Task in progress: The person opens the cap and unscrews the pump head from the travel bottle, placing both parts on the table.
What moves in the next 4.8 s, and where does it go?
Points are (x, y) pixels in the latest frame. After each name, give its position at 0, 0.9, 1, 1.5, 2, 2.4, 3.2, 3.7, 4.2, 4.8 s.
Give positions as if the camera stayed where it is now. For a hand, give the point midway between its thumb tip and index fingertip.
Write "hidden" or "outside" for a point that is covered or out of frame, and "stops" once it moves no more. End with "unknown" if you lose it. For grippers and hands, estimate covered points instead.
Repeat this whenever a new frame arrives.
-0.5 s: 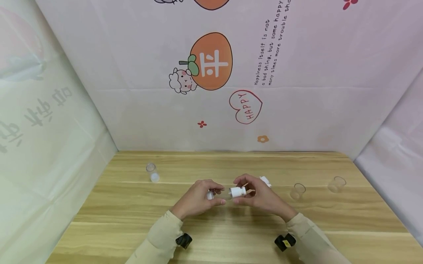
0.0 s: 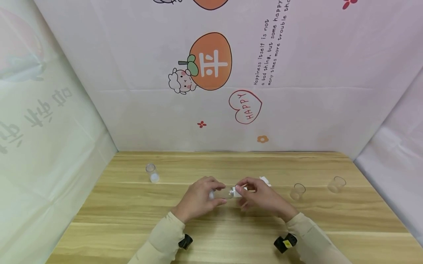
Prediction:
clear travel bottle with white base: (219, 194) (220, 195) (220, 195) (218, 196) (215, 194) (214, 194) (214, 193) (214, 193) (212, 192) (205, 185)
white pump head: (238, 191) (240, 191) (241, 191) (244, 192) (247, 190) (246, 188) (242, 186) stops
left hand: (230, 195) (230, 196) (230, 197) (227, 197) (223, 196) (222, 195) (223, 195) (222, 195) (220, 193) (213, 185)

